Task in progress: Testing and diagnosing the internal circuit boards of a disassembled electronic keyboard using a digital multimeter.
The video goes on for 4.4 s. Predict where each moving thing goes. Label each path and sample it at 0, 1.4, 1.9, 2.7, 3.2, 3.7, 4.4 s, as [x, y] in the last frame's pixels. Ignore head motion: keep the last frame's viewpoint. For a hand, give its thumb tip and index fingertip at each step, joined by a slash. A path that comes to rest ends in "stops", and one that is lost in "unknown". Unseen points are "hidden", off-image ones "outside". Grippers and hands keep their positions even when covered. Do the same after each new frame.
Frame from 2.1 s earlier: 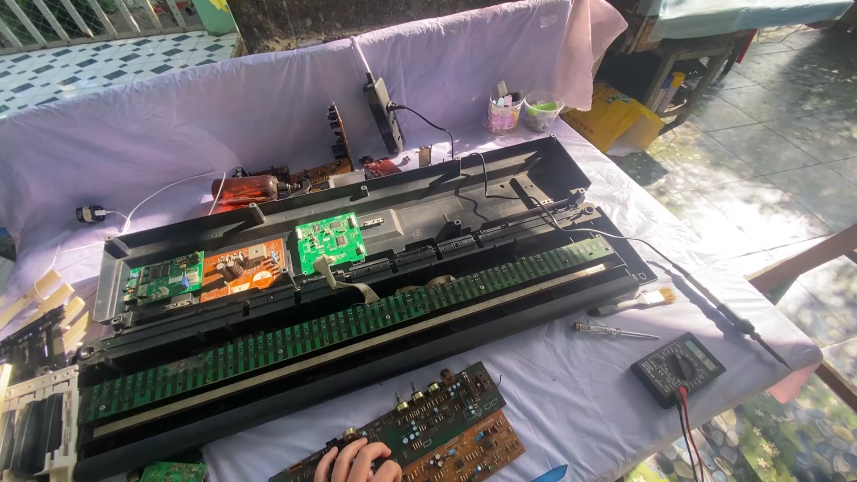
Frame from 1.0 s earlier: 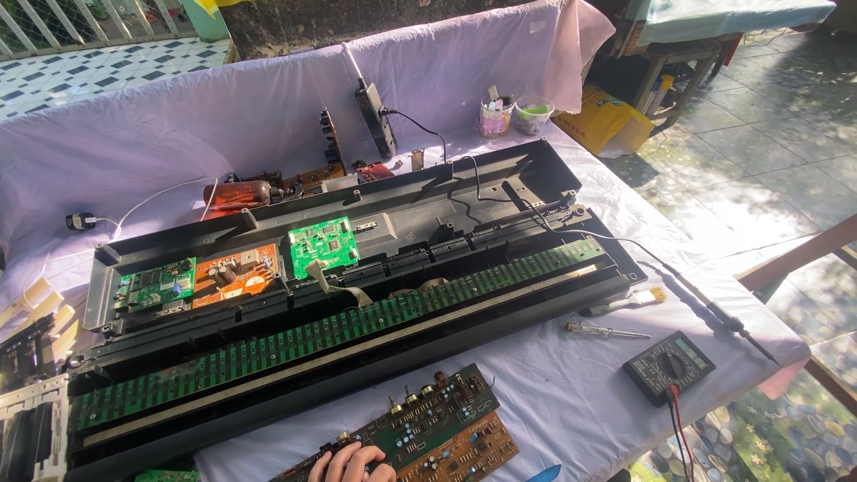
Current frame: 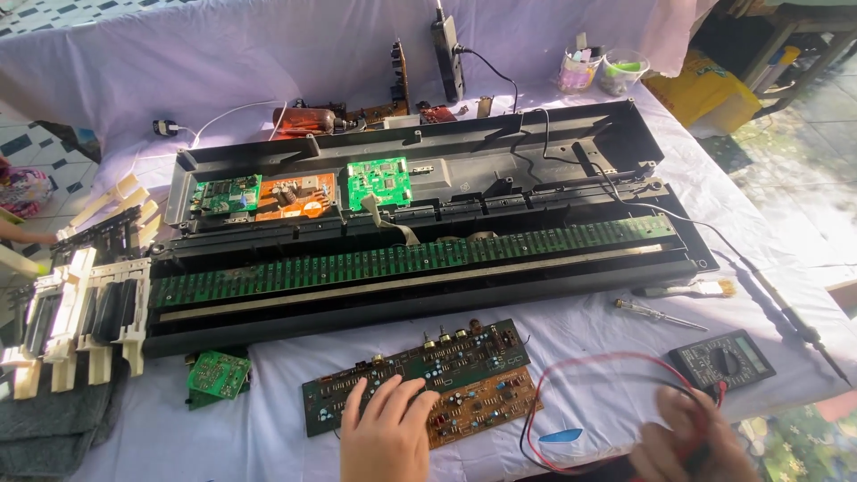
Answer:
red multimeter probe: hidden outside [587, 379] [574, 389] [571, 399] [569, 397] [561, 402]
black multimeter probe: hidden [398, 454] [459, 408] [500, 416] [500, 422] stops
left hand: [419, 410]/[434, 399] [390, 462]/[400, 446] [463, 412]/[482, 396] [507, 422]/[516, 410] stops

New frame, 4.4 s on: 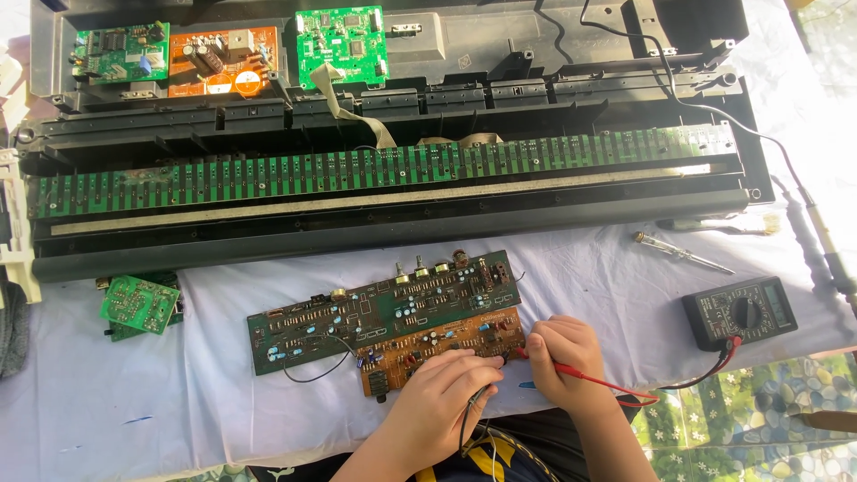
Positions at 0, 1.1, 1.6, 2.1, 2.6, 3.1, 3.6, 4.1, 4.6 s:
red multimeter probe: [556, 367] [558, 343] [567, 339] stops
right hand: [535, 335]/[544, 360] [539, 314]/[527, 342] [553, 306]/[527, 340] [549, 308]/[530, 341] stops

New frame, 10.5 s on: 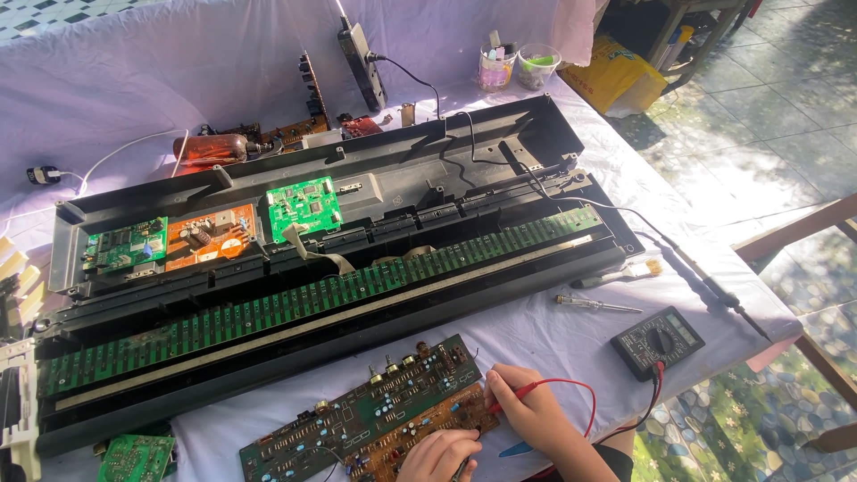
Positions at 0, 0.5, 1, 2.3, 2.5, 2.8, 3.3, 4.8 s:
red multimeter probe: [520, 392] [520, 393] [517, 396] [520, 399] [521, 398] [522, 404] [524, 407] [508, 434]
black multimeter probe: [462, 466] [462, 466] [461, 466] [458, 456] [454, 464] [453, 472] [448, 469] outside
left hand: [475, 454]/[480, 445] [475, 454]/[480, 445] [474, 457]/[478, 447] [467, 458]/[476, 443] [466, 464]/[476, 450] [467, 474]/[475, 457] [459, 469]/[473, 457] outside
right hand: [488, 373]/[489, 405] [488, 373]/[489, 405] [489, 375]/[490, 407] [494, 380]/[506, 406] [491, 382]/[512, 408] [494, 385]/[507, 414] [490, 392]/[512, 414] [476, 425]/[478, 429]

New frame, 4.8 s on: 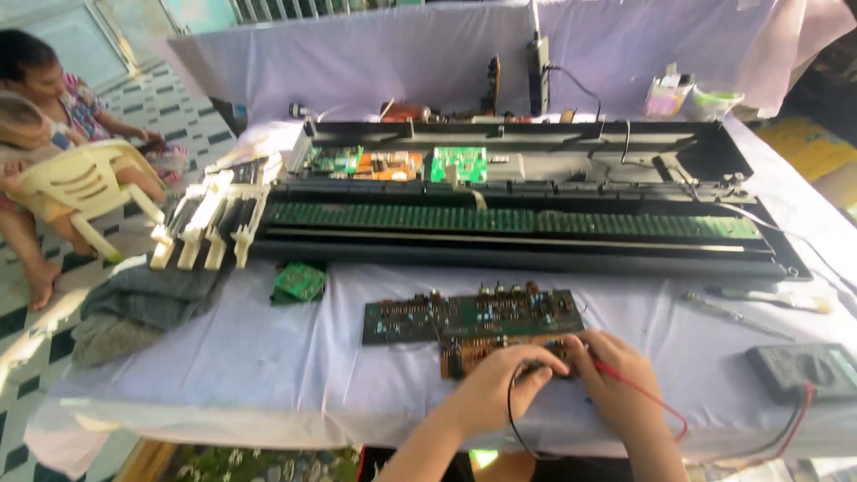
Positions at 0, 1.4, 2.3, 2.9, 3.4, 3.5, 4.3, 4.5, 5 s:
red multimeter probe: [603, 367] [629, 360] [638, 373] [629, 374] stops
left hand: [549, 372]/[567, 377] [541, 355]/[555, 356] [545, 353]/[561, 357] [550, 365]/[564, 360] stops
right hand: [572, 345]/[571, 357] [590, 335]/[601, 368] [602, 360]/[626, 373] [591, 361]/[619, 376] [588, 359]/[616, 373] [589, 359]/[616, 374] [584, 362]/[612, 376] stops

